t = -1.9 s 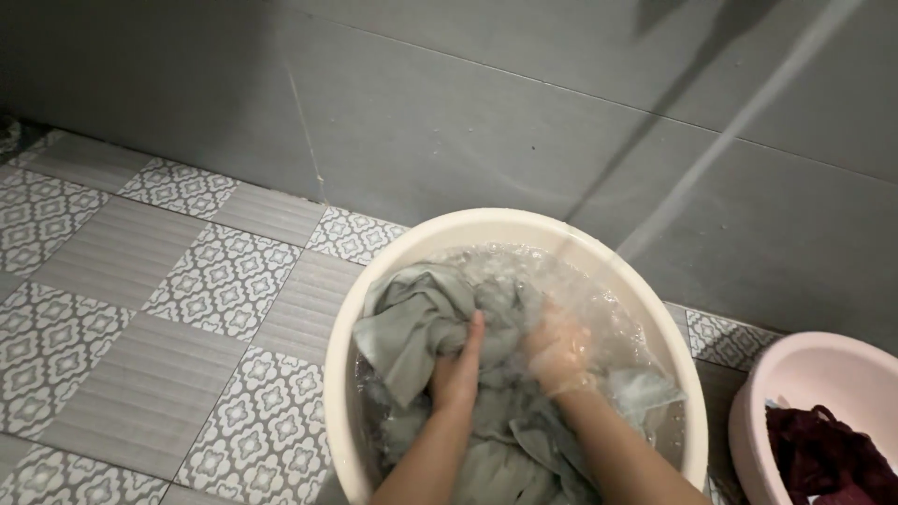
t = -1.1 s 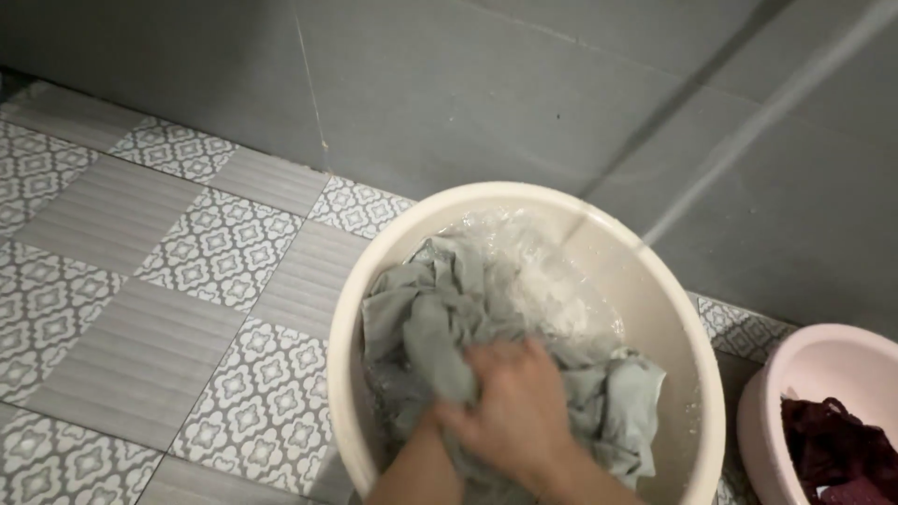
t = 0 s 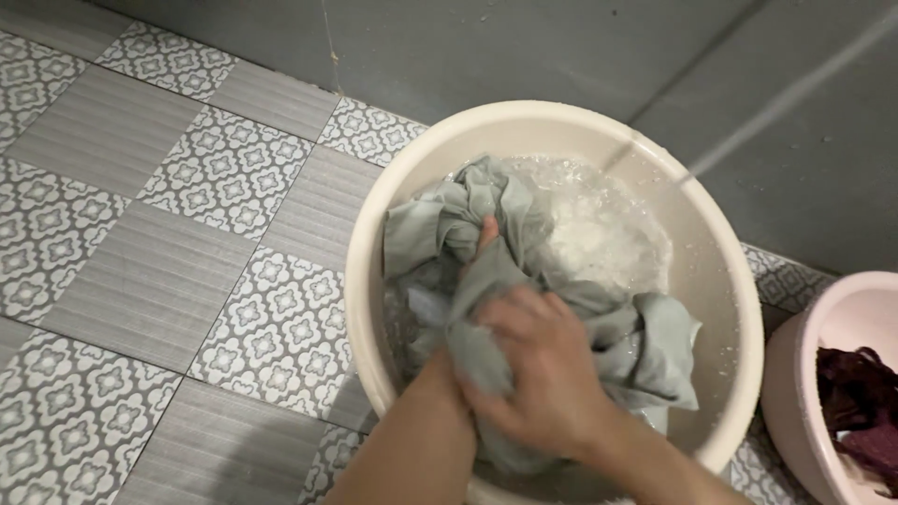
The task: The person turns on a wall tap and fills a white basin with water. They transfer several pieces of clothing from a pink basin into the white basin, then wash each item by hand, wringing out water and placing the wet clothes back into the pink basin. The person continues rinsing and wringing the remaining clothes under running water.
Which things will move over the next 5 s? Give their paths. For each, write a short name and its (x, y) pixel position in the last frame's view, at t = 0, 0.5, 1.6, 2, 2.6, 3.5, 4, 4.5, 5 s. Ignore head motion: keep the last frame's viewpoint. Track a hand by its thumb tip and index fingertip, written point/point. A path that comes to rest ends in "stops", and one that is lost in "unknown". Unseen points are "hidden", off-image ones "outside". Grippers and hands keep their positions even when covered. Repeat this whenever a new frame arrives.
gray-green button-up shirt: (519, 288) (534, 292) (543, 353) (540, 357) (589, 360) (549, 312) (616, 266) outside (547, 265)
left hand: (504, 226)/(546, 234) (533, 269)/(534, 245) (537, 290)/(512, 236) (521, 277)/(510, 276) (587, 367)/(555, 311) (541, 276)/(559, 228) (627, 139)/(625, 145) unknown
right hand: (477, 340)/(489, 290) (608, 296)/(601, 302) (566, 302)/(568, 279) (533, 307)/(540, 315) (652, 368)/(676, 374) (600, 399)/(588, 333) (776, 197)/(724, 190) unknown

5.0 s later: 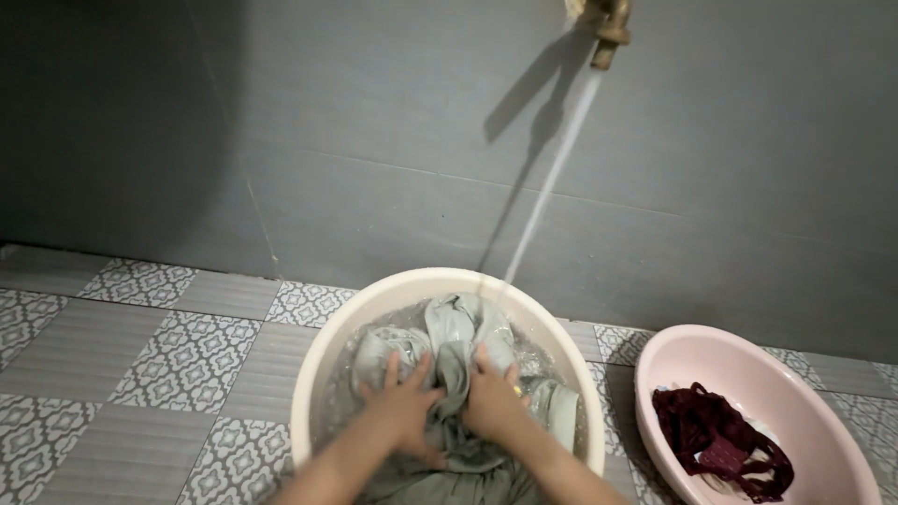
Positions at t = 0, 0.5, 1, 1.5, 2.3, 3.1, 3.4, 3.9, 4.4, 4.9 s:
gray-green button-up shirt: (452, 368) (445, 361) (499, 296) (556, 263) (526, 385) (574, 346) (532, 310) (546, 324) (553, 352) (525, 348)
left hand: (434, 473)/(444, 390) (436, 458)/(430, 406) (484, 443)/(379, 351) (363, 202)/(390, 163) (490, 367)/(538, 372) (474, 486)/(452, 420) (440, 324)/(419, 253) (627, 492)/(673, 485) (527, 487)/(585, 459) (467, 433)/(442, 351)
right hand: (464, 409)/(456, 369) (471, 411)/(470, 359) (580, 240)/(536, 220) (771, 271)/(699, 251) (614, 311)/(561, 311) (655, 202)/(615, 207) (620, 264)/(591, 263) (529, 277)/(525, 270) (516, 296)/(517, 297) (576, 255)/(591, 247)

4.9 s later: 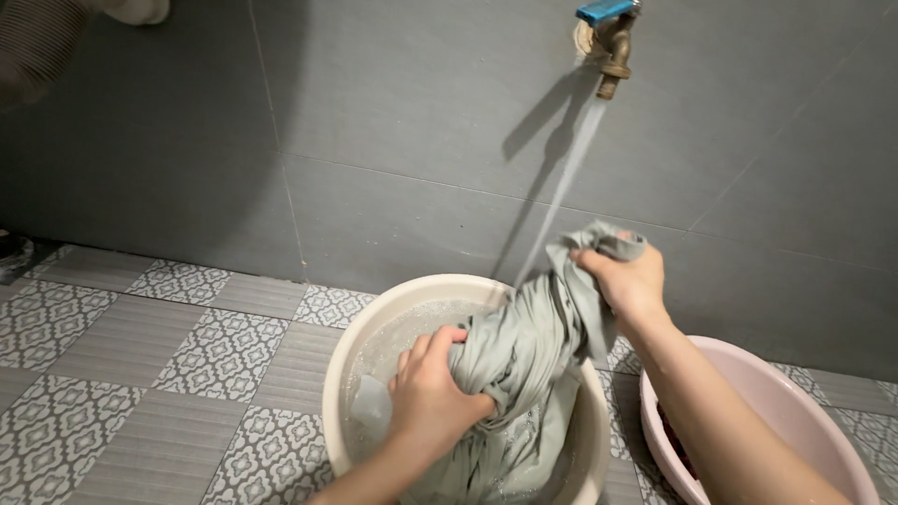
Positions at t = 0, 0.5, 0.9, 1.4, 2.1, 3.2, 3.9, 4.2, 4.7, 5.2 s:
gray-green button-up shirt: (533, 330) (552, 318) (572, 323) (584, 287) (620, 285) (571, 343) (712, 416) (712, 416) (720, 400) (751, 443)
gray-green trousers with white pocket lining: (498, 456) (498, 456) (498, 456) (498, 456) (498, 456) (498, 456) (483, 407) (470, 409) (481, 401) (465, 404)
left hand: (484, 400)/(463, 333) (467, 392)/(462, 334) (464, 356)/(485, 363) (483, 347)/(544, 360) (654, 393)/(655, 362) (598, 457)/(591, 447) (490, 491)/(505, 400) (480, 459)/(468, 379) (479, 455)/(460, 381) outside/(437, 416)
right hand: (577, 257)/(590, 251) (609, 206)/(641, 214) (618, 208)/(659, 222) (666, 204)/(717, 232) (576, 255)/(564, 256) (541, 295)/(541, 285) (584, 387)/(566, 320) (548, 395)/(544, 360) (757, 429)/(741, 376) (704, 423)/(716, 386)

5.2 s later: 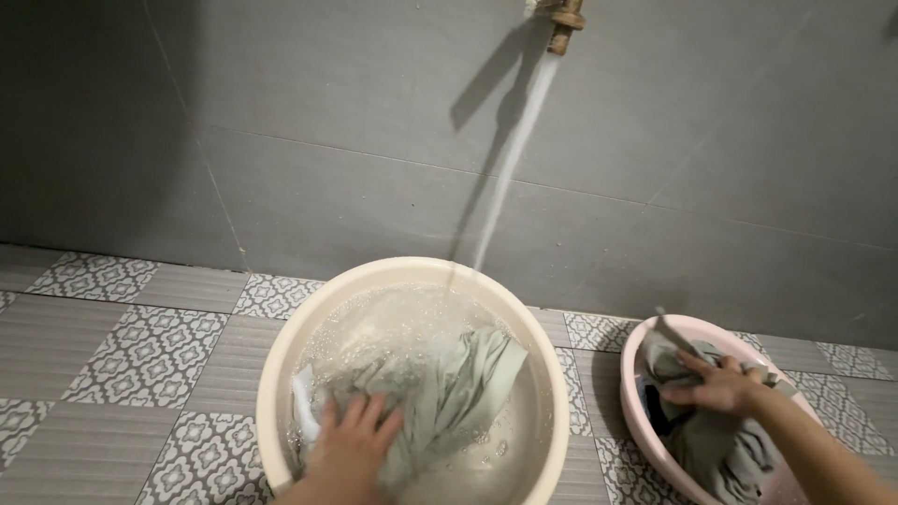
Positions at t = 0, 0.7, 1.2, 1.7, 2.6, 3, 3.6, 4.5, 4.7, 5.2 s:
gray-green trousers with white pocket lining: (414, 400) (400, 392) (416, 406) (408, 415) (404, 406) (436, 354) (360, 357) (372, 256) (364, 321) (334, 337)
left hand: (387, 503)/(393, 407) (407, 308)/(423, 317) (385, 467)/(360, 406) (331, 418)/(341, 366) (433, 376)/(419, 369) (406, 427)/(387, 336) (527, 401)/(521, 384) (241, 200)/(301, 154) (339, 276)/(447, 270) (361, 266)/(379, 253)
right hand: (665, 395)/(677, 356) (437, 371)/(443, 374) (484, 386)/(506, 321) (513, 415)/(493, 371) (479, 428)/(477, 398) (516, 295)/(500, 250) (328, 245)/(326, 211) (438, 362)/(430, 329) (483, 318)/(455, 306) (413, 420)/(415, 336)

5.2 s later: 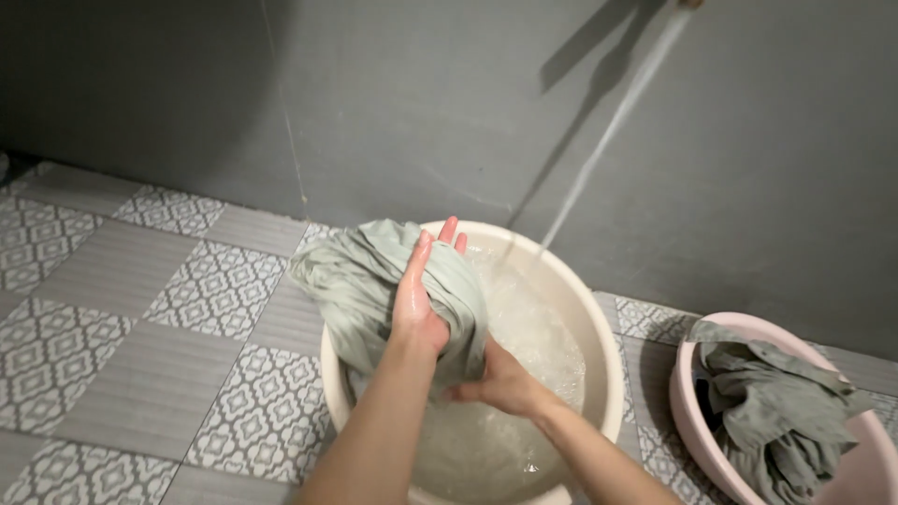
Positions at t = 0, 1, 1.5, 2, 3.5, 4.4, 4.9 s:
gray-green trousers with white pocket lining: (400, 297) (402, 313) (392, 319) (397, 320) (410, 319) (399, 302) (406, 321)
left hand: (423, 233)/(436, 223) (423, 278)/(444, 268) (439, 333)/(439, 341) (441, 344)/(474, 345) (448, 341)/(484, 336) (422, 308)/(452, 317) (456, 325)/(488, 312)
right hand: (455, 392)/(464, 310) (494, 390)/(481, 348) (510, 323)/(496, 331) (468, 327)/(476, 351) (478, 281)/(489, 310) (509, 330)/(513, 319) (473, 261)/(479, 290)

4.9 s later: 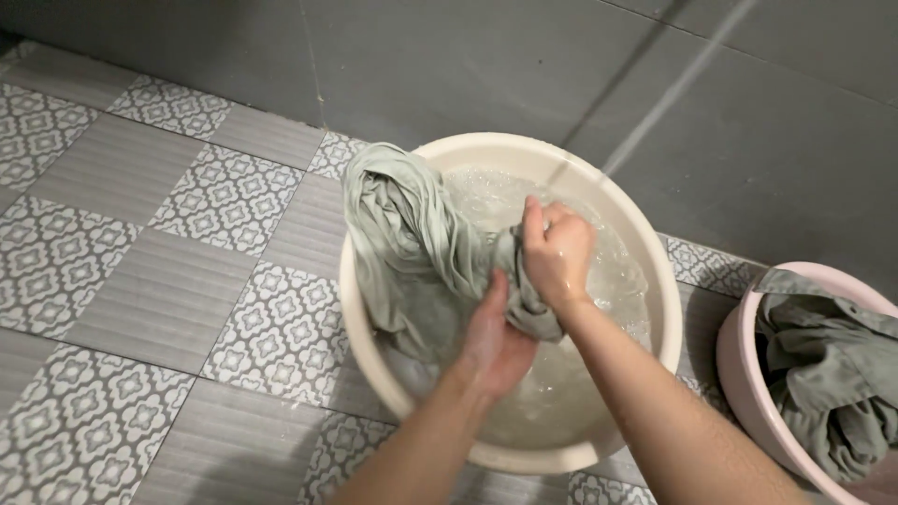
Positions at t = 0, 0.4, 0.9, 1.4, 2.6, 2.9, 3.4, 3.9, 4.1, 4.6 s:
gray-green trousers with white pocket lining: (435, 260) (432, 250) (437, 266) (447, 273) (472, 320) (465, 304) (460, 302) (464, 311) (452, 301) (499, 310)
left hand: (490, 268)/(526, 256) (483, 269)/(519, 267) (481, 274)/(512, 286) (542, 317)/(531, 316) (533, 308)/(500, 283) (472, 267)/(525, 274) (471, 252)/(512, 255) (456, 263)/(476, 277) (476, 273)/(500, 293) (538, 300)/(561, 309)
right hand: (519, 195)/(523, 230) (528, 197)/(539, 218) (524, 268)/(525, 276) (549, 280)/(558, 245) (540, 300)/(581, 271) (502, 338)/(517, 291) (432, 351)/(445, 303) (524, 276)/(557, 276) (514, 275)/(530, 269) (540, 265)/(562, 275)

